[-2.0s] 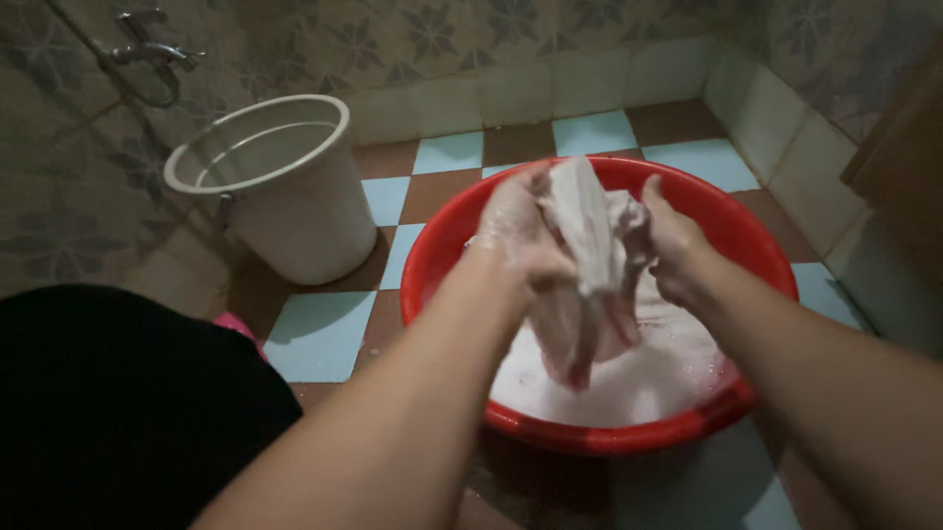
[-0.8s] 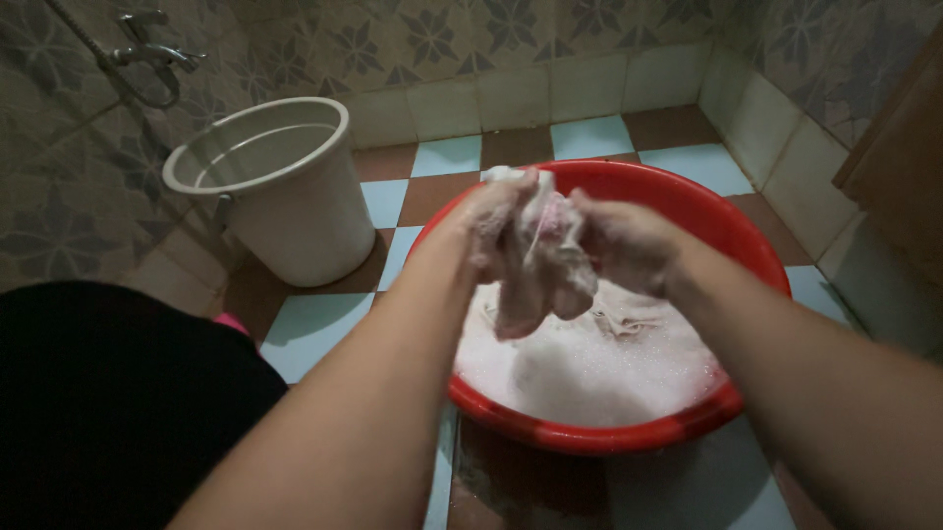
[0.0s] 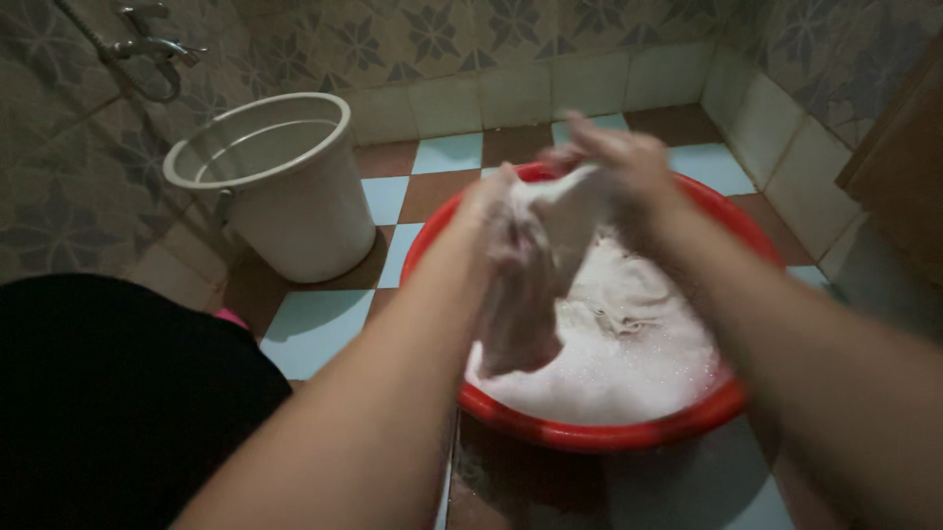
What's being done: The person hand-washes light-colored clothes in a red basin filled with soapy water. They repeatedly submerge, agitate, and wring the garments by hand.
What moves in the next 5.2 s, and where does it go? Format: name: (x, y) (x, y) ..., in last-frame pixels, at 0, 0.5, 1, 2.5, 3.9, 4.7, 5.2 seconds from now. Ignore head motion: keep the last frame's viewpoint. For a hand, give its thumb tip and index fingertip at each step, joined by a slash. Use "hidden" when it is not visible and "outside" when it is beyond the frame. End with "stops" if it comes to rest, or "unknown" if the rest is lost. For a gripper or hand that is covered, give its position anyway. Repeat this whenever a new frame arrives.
small white garment with pink trim: (533, 265) (581, 297) (535, 259) (551, 252) (591, 279) (554, 308) (526, 211)
left hand: (516, 149)/(549, 173) (556, 157)/(592, 180) (533, 142)/(540, 165) (555, 115)/(552, 150) (605, 248)/(604, 276) (564, 216)/(580, 233) (455, 80)/(518, 115)
right hand: (562, 123)/(553, 161) (505, 159)/(516, 161) (623, 107)/(585, 169) (582, 91)/(553, 147) (585, 108)/(600, 130) (501, 179)/(520, 194) (564, 233)/(546, 239)

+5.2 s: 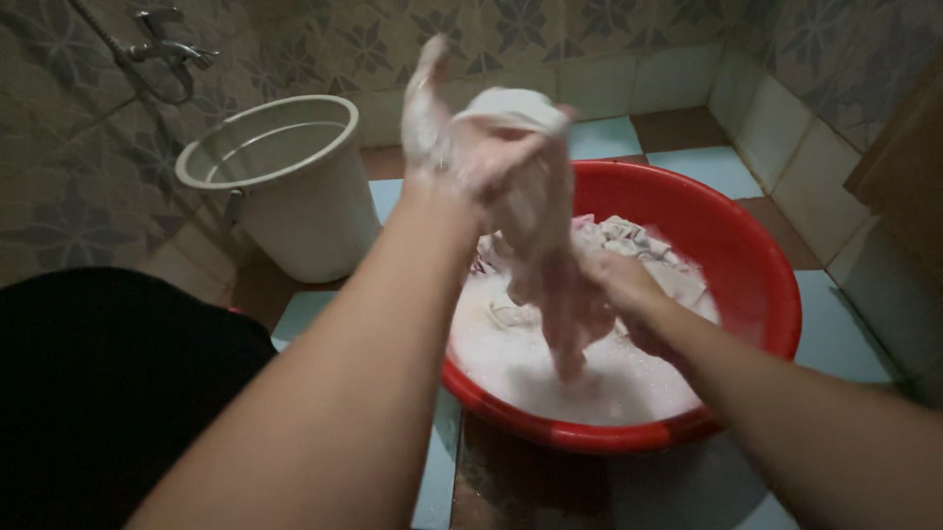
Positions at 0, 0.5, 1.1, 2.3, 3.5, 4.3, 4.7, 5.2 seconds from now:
small white garment with pink trim: (542, 221) (599, 297) (530, 246) (563, 252) (611, 293) (528, 272) (581, 279) (542, 302)
left hand: (476, 93)/(537, 128) (605, 211)/(624, 240) (498, 142)/(493, 173) (594, 169)/(621, 203) (625, 247)/(625, 271) (504, 201)/(543, 223) (514, 186)/(542, 214) (538, 304)/(543, 337)
right hand: (579, 242)/(560, 249) (593, 193)/(593, 191) (573, 250)/(568, 252) (566, 134)/(593, 144) (589, 166)/(604, 188) (542, 186)/(525, 213) (657, 189)/(650, 217) (599, 280)/(599, 302)

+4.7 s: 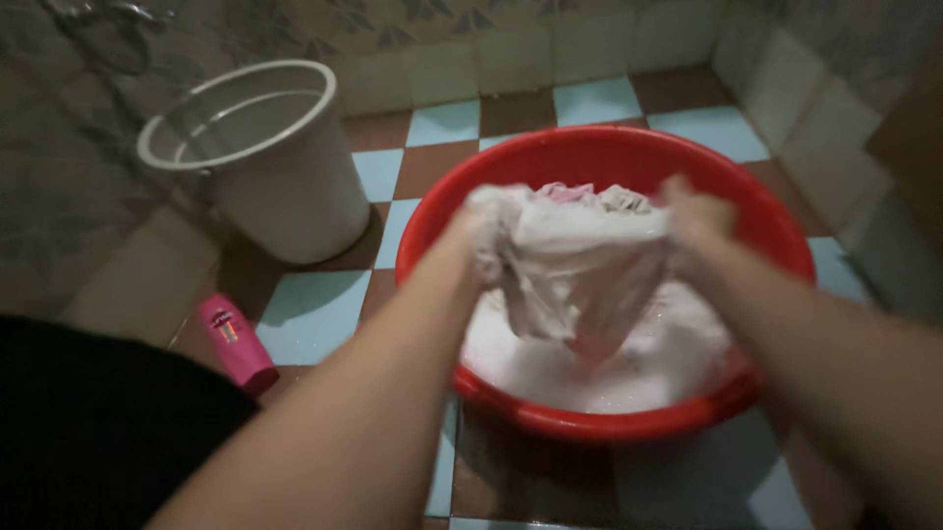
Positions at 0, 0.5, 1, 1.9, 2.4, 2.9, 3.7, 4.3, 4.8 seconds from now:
small white garment with pink trim: (582, 265) (541, 288) (547, 297) (599, 259) (538, 271) (582, 226) (584, 277) (568, 206) (568, 248)
left hand: (515, 167)/(544, 197) (537, 290)/(541, 324) (507, 260)/(522, 289) (564, 203)/(585, 224) (581, 227)/(607, 240) (558, 137)/(605, 162) (592, 163)/(620, 173) (520, 96)/(556, 100) (574, 176)/(602, 189)
right hand: (664, 173)/(656, 202) (600, 266)/(600, 290) (561, 294)/(563, 307) (635, 217)/(621, 227) (531, 214)/(538, 206) (644, 178)/(603, 205) (569, 157)/(580, 154) (589, 241)/(577, 234) (540, 162)/(567, 152)

